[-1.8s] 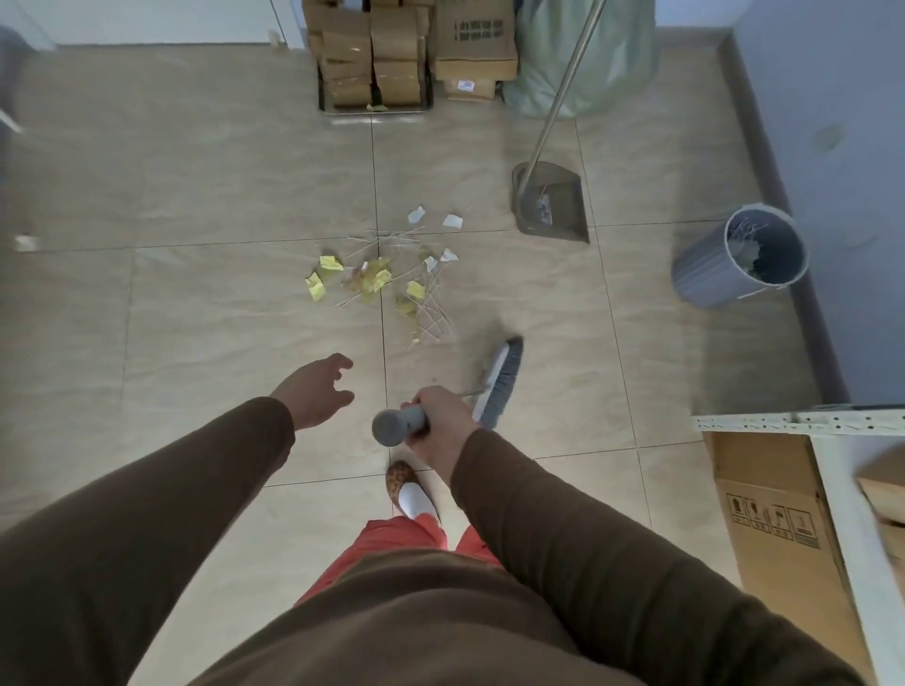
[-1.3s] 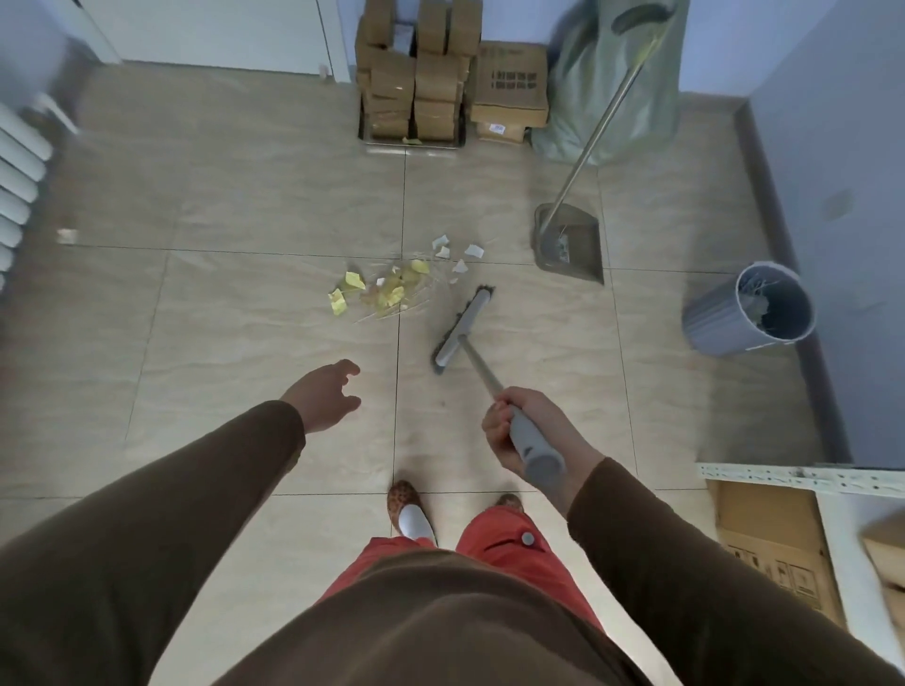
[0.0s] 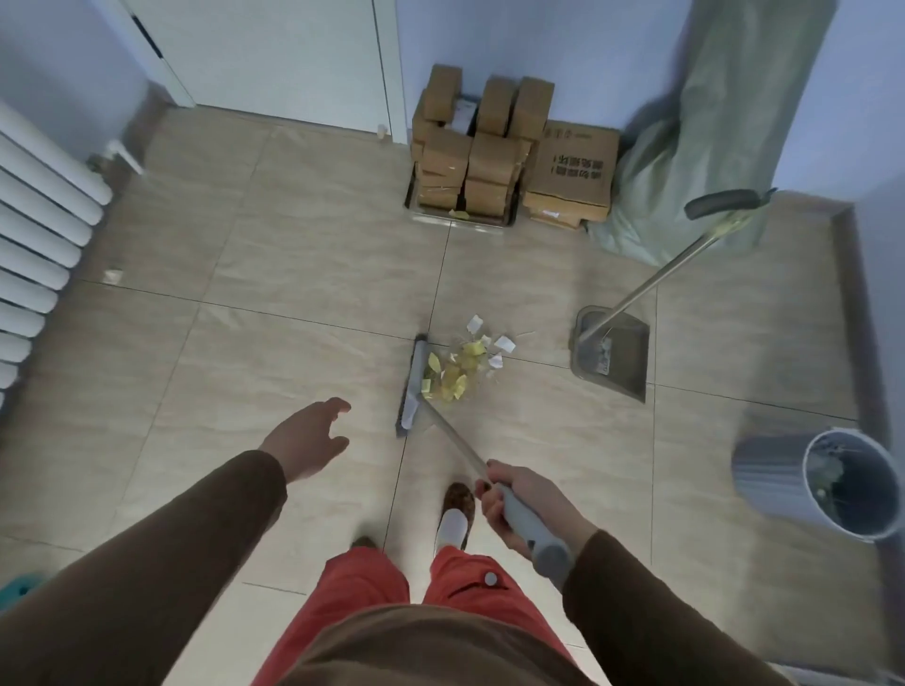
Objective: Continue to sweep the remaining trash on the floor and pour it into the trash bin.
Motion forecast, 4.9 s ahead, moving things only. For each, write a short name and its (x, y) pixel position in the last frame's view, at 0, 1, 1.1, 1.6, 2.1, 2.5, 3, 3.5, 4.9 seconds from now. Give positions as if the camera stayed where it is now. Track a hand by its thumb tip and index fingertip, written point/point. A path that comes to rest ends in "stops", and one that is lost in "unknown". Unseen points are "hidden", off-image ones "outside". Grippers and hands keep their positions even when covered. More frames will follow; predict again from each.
grey long-handled broom: (461, 446) (472, 353) (479, 348) (590, 355) (842, 422) (894, 481) (739, 461) (608, 485) (473, 564)
long-handled dustpan: (611, 347) (611, 347) (611, 347) (611, 347) (724, 336) (727, 340) (522, 391) (316, 545) (372, 514)
pile of yellow and white paper scraps and sticks: (458, 368) (450, 350) (448, 350) (459, 393) (459, 393) (459, 393) (459, 393) (459, 393) (392, 422)
left hand: (344, 439)/(346, 407) (348, 343)/(360, 327) (364, 337)/(378, 320) (521, 273)/(535, 258) (767, 238)/(766, 193) (713, 259)/(699, 252) (447, 312)/(432, 312) (224, 454)/(215, 454) (327, 420)/(317, 416)
right hand: (484, 475)/(479, 487) (459, 371)/(453, 365) (475, 363)/(466, 357) (624, 396)/(621, 406) outside/(879, 444) outside (788, 479)/(788, 494) (622, 527)/(617, 527) (505, 645)/(498, 603)

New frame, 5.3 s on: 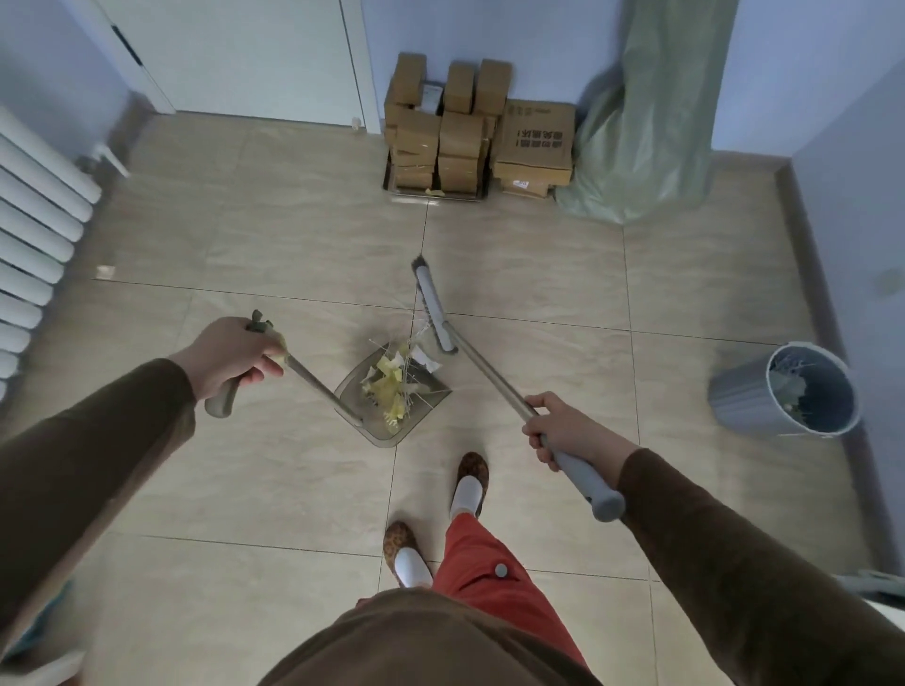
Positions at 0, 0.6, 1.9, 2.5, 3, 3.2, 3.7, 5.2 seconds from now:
grey long-handled broom: (496, 379) (460, 414) (525, 466) (598, 498) (714, 514) (739, 522) (763, 539) (756, 502)
long-handled dustpan: (376, 399) (346, 409) (322, 421) (558, 359) outside outside outside (738, 383)
pile of yellow and white paper scraps and sticks: (393, 385) (370, 403) (378, 370) (513, 296) (759, 283) (823, 302) (838, 351) (789, 388)
left hand: (275, 353)/(275, 357) (272, 359)/(271, 363) (244, 401)/(256, 387) (429, 314)/(447, 303) (880, 265)/(898, 255) outside outside (641, 319)/(643, 314)
right hand: (531, 428)/(525, 406) (512, 455)/(496, 433) (571, 518)/(562, 489) (614, 515)/(621, 522) (713, 531)/(720, 534) (739, 543)/(749, 550) (752, 567)/(765, 579) (770, 528)/(788, 548)

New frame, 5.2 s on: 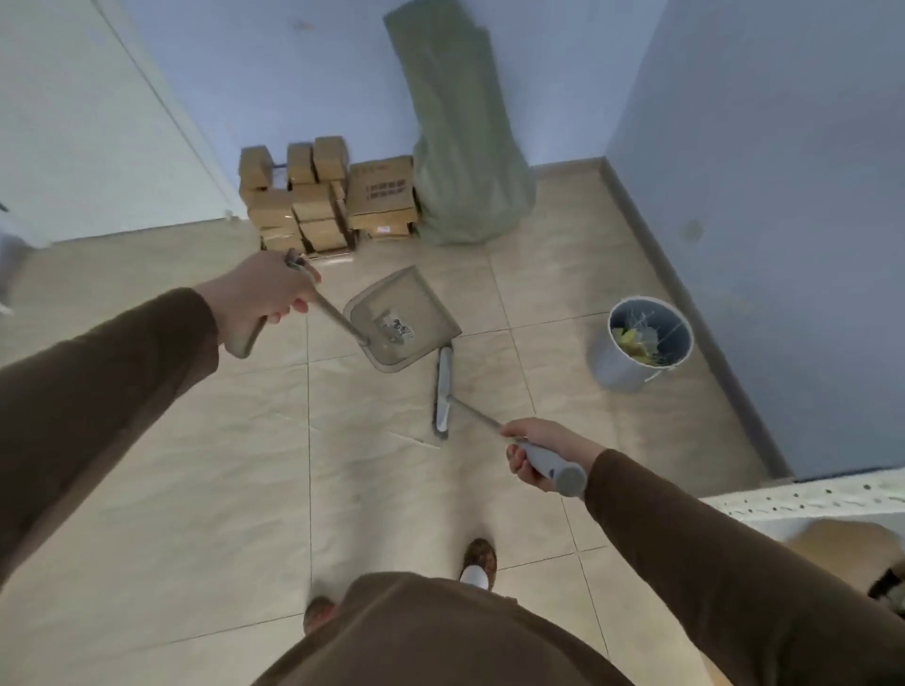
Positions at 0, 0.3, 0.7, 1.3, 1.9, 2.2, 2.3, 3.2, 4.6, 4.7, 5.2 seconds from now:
grey long-handled broom: (482, 417) (400, 419) (311, 420) (231, 351) (313, 419) (374, 436) (386, 451) (247, 543) (359, 301) (335, 287) (419, 247)
long-handled dustpan: (396, 321) (282, 397) (223, 508) (202, 564) (199, 568) (200, 574) (201, 574) (244, 551) stops
left hand: (307, 294)/(316, 290) (100, 406)/(107, 398) outside outside outside outside outside (50, 648)/(60, 608) (308, 392)/(306, 389) (299, 378)/(298, 374) (300, 327)/(301, 325)
right hand: (501, 436)/(510, 445) (422, 435)/(427, 444) (323, 454)/(333, 439) (253, 375)/(257, 370) (396, 399)/(365, 401) (453, 459)/(438, 442) (448, 495)/(436, 477) (242, 608)/(263, 574) (387, 326)/(383, 324) (355, 312)/(353, 311) (426, 275)/(420, 277)

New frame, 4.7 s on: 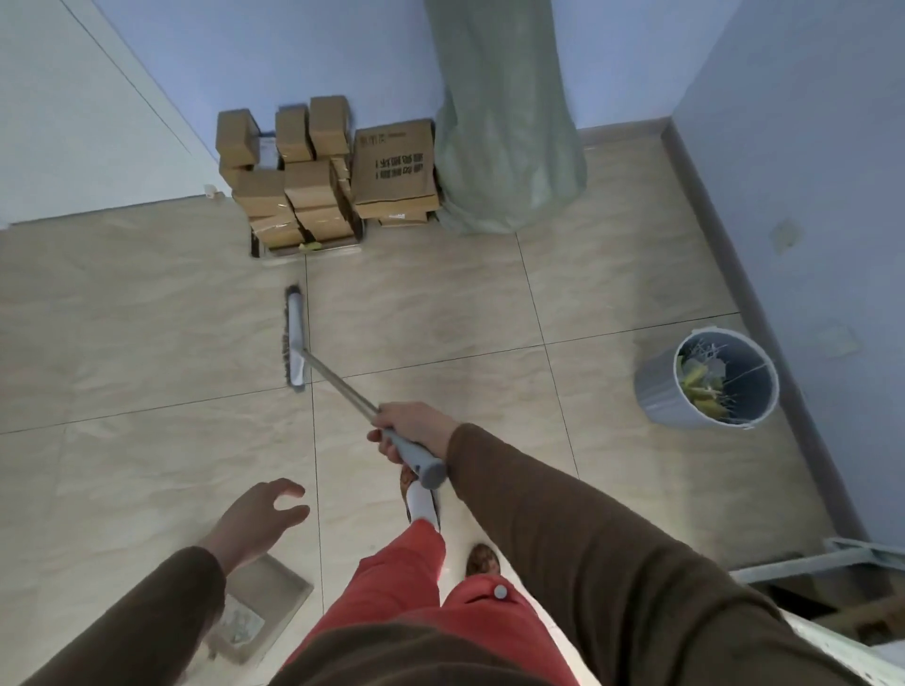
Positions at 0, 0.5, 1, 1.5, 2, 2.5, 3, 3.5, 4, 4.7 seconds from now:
grey long-handled broom: (349, 392) (461, 306) (612, 377) (712, 317) (600, 505) outside (597, 677) (479, 672) outside outside
long-handled dustpan: (257, 607) (257, 607) (257, 607) (257, 607) (257, 607) (257, 607) (257, 607) (257, 607) (257, 607) (218, 624)
left hand: (304, 514)/(302, 498) (304, 424)/(306, 415) (440, 378)/(440, 370) (505, 422)/(500, 411) (463, 517)/(461, 501) (425, 662)/(427, 637) outside/(384, 682) outside outside outside
right hand: (378, 429)/(376, 429) (470, 348)/(463, 354) (631, 421)/(616, 424) (707, 350)/(700, 351) (617, 591)/(609, 546) outside outside outside outside outside

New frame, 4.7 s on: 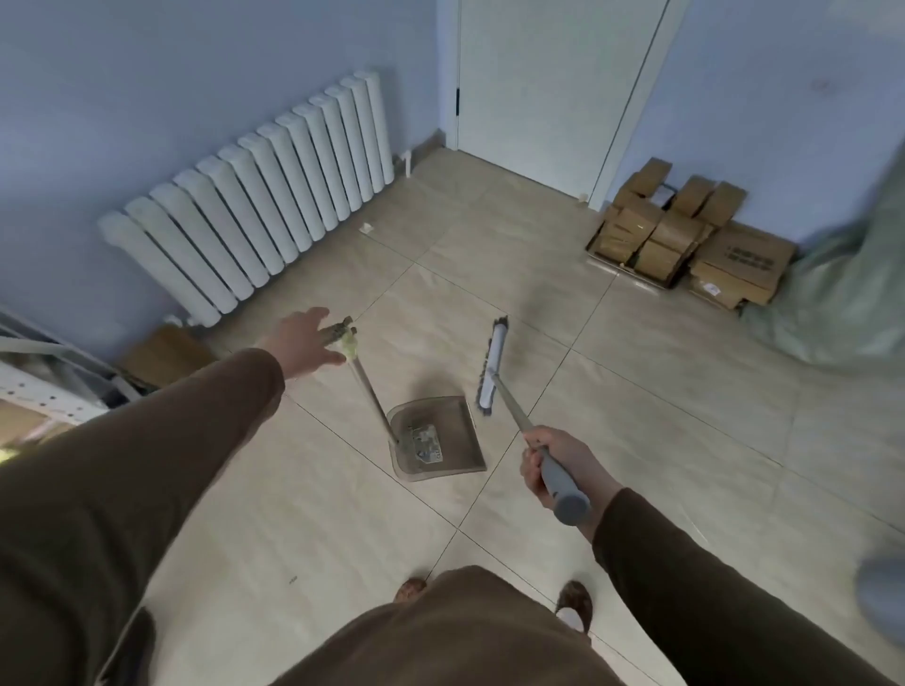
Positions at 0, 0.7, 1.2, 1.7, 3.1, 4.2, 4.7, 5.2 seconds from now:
grey long-handled broom: (515, 410) (584, 470) (499, 401) (639, 476) outside outside outside outside
long-handled dustpan: (430, 436) (438, 454) (458, 470) (506, 485) (840, 562) (744, 568) (737, 587) (713, 577)
left hand: (345, 361)/(325, 316) (403, 366)/(396, 370) (395, 392)/(388, 394) (468, 407)/(463, 410) (823, 479)/(804, 473) (737, 476)/(722, 478) (728, 503)/(737, 501) (703, 501)/(691, 499)
right hand: (523, 436)/(527, 444) (579, 512)/(588, 506) (505, 432)/(510, 434) (669, 506)/(664, 511) outside outside outside outside

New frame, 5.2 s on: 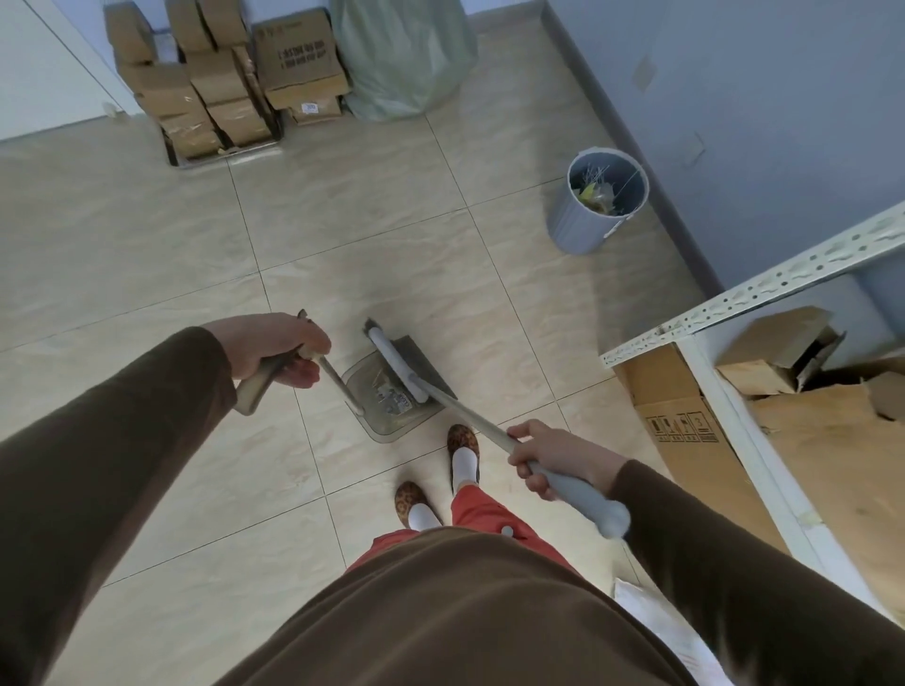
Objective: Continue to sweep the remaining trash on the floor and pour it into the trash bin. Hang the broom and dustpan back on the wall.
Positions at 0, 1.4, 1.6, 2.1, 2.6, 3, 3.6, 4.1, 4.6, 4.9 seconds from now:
grey long-handled broom: (478, 423) (589, 219) (589, 218) (586, 217) (598, 207) (622, 123) outside outside outside outside
long-handled dustpan: (385, 393) (686, 2) (688, 29) outside outside outside outside outside outside outside
left hand: (324, 355)/(325, 357) (523, 146)/(538, 141) (503, 153)/(524, 151) (503, 122)/(538, 109) (506, 76)/(534, 62) outside outside outside outside outside
right hand: (513, 454)/(506, 435) (594, 244)/(601, 244) (596, 244)/(604, 245) (596, 246)/(599, 250) (608, 224)/(605, 232) (643, 124)/(644, 127) outside outside outside outside

